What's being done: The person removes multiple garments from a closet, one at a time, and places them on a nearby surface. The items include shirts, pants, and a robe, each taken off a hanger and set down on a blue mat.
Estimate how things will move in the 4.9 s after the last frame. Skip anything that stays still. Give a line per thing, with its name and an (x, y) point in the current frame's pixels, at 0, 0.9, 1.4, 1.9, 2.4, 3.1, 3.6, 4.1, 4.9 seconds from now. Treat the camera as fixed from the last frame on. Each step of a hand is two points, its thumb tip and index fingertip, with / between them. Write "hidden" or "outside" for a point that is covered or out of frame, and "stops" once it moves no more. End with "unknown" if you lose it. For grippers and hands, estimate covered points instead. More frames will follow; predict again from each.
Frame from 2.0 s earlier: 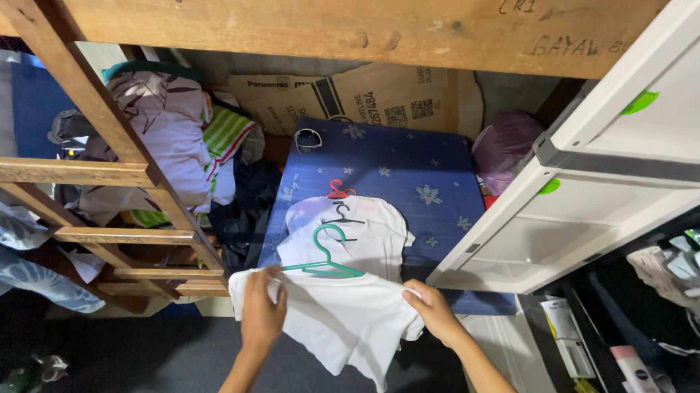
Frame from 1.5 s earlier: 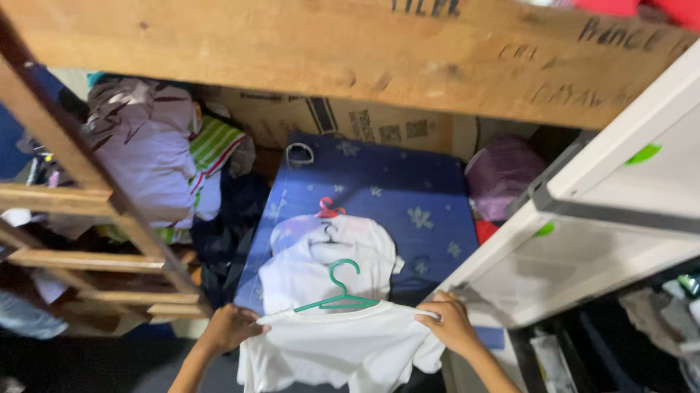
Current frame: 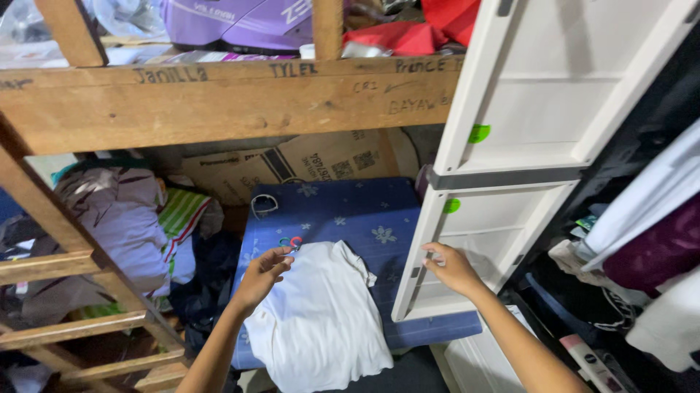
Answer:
white T-shirt on orange hanger: hidden outside outside outside outside outside (569, 158) (380, 253) (337, 364)
left hand: (288, 261)/(290, 250) (667, 55)/(673, 36) outside outside outside outside (472, 28)/(457, 50) (301, 174)/(297, 180) (247, 343)/(256, 352)
right hand: (425, 262)/(423, 248) outside outside outside outside outside (685, 40)/(694, 32) (459, 195)/(460, 192) (408, 315)/(405, 317)

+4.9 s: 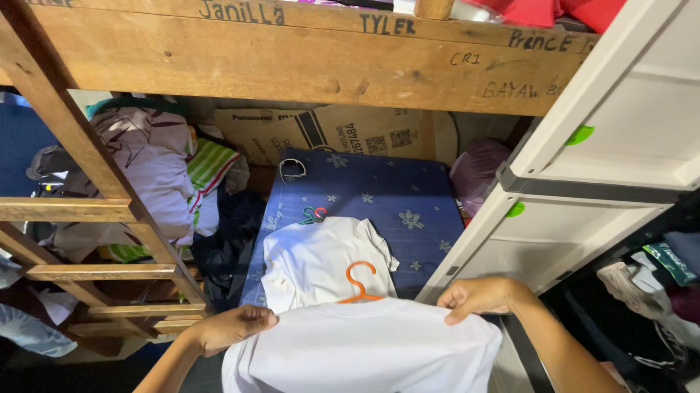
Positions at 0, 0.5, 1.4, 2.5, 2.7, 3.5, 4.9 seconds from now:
white T-shirt on orange hanger: (361, 355) (352, 221) (605, 308) stops
left hand: (275, 319)/(281, 328) (279, 242)/(278, 244) (280, 241)/(279, 229) (585, 113)/(629, 138) outside outside outside
right hand: (447, 322)/(441, 322) (401, 227)/(403, 225) (399, 237)/(406, 216) outside outside outside outside

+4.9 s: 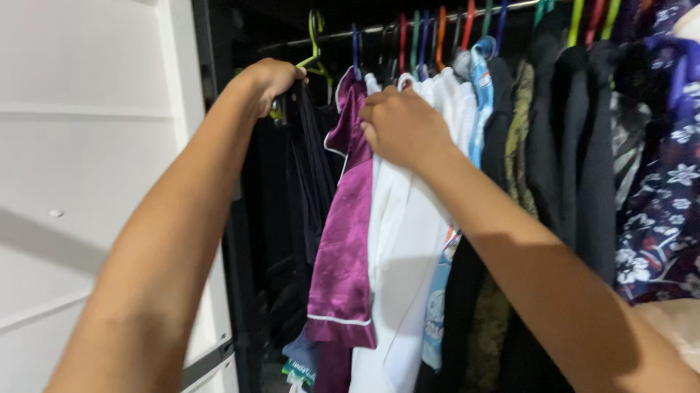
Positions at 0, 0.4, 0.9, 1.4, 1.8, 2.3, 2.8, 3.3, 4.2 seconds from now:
dark red-striped shorts on lime hanger: (317, 186) outside outside outside hidden hidden hidden hidden outside
black tank top on black hanger: (304, 180) (222, 289) outside outside hidden hidden hidden hidden hidden
left hand: (306, 71)/(307, 85) (125, 174)/(131, 205) outside unknown
right hand: (365, 127)/(366, 122) (342, 124)/(341, 106) (48, 359)/(60, 347) outside outside outside outside outside outside

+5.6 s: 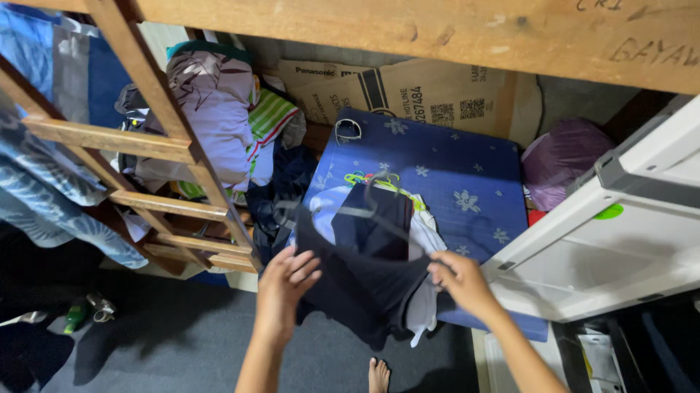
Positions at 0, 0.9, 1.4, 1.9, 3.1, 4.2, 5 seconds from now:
black tank top on black hanger: (361, 289) (347, 261) stops
left hand: (284, 261)/(293, 248) (279, 255)/(288, 246) (307, 272)/(320, 264) (447, 226)/(459, 221) unknown
right hand: (432, 268)/(429, 259) (438, 185)/(452, 160) (493, 233)/(488, 229) outside unknown

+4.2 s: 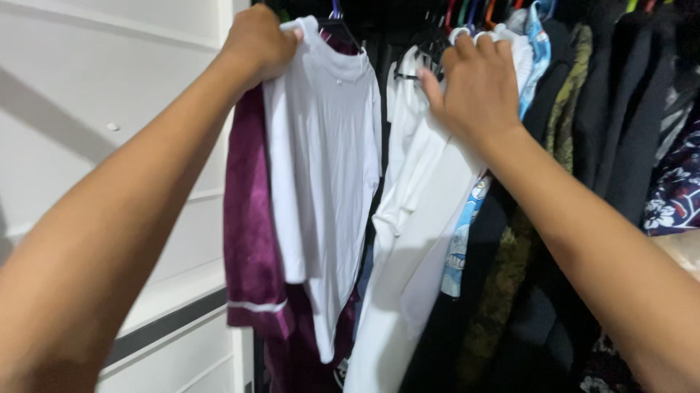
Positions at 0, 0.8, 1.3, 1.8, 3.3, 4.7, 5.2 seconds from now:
purple satin top on blue hanger: (252, 224) outside outside outside outside outside outside
white T-shirt on black hanger: (326, 180) outside outside outside outside outside outside
empty black hanger: (409, 76) (397, 49) (294, 132) (81, 304) hidden hidden hidden
left hand: (302, 31)/(275, 36) outside outside unknown
right hand: (422, 80)/(453, 70) (404, 41)/(426, 25) unknown

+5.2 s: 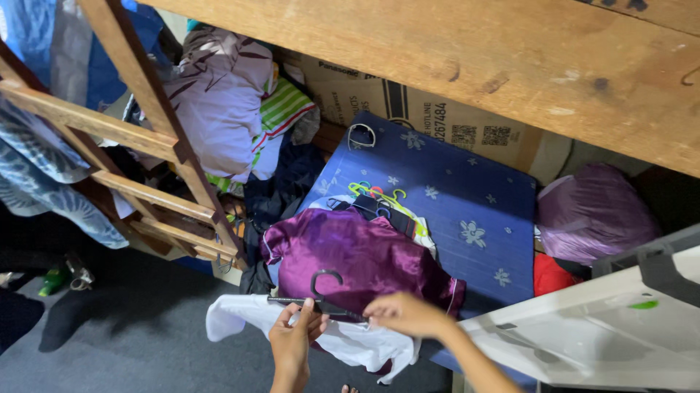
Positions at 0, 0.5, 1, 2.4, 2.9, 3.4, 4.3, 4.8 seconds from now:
white T-shirt on black hanger: (323, 333) (325, 338) (268, 328) (366, 282) (354, 295) (354, 295) hidden hidden
left hand: (307, 301)/(307, 306) (281, 298)/(292, 287) (250, 312)/(265, 304) (290, 274)/(298, 266) (303, 290)/(314, 284) (315, 338)/(328, 336) outside unknown
right hand: (373, 322)/(367, 316) (361, 361)/(352, 343) (299, 354)/(292, 339) (433, 215)/(459, 187) (453, 241)/(453, 235) (532, 346)/(531, 335) unknown

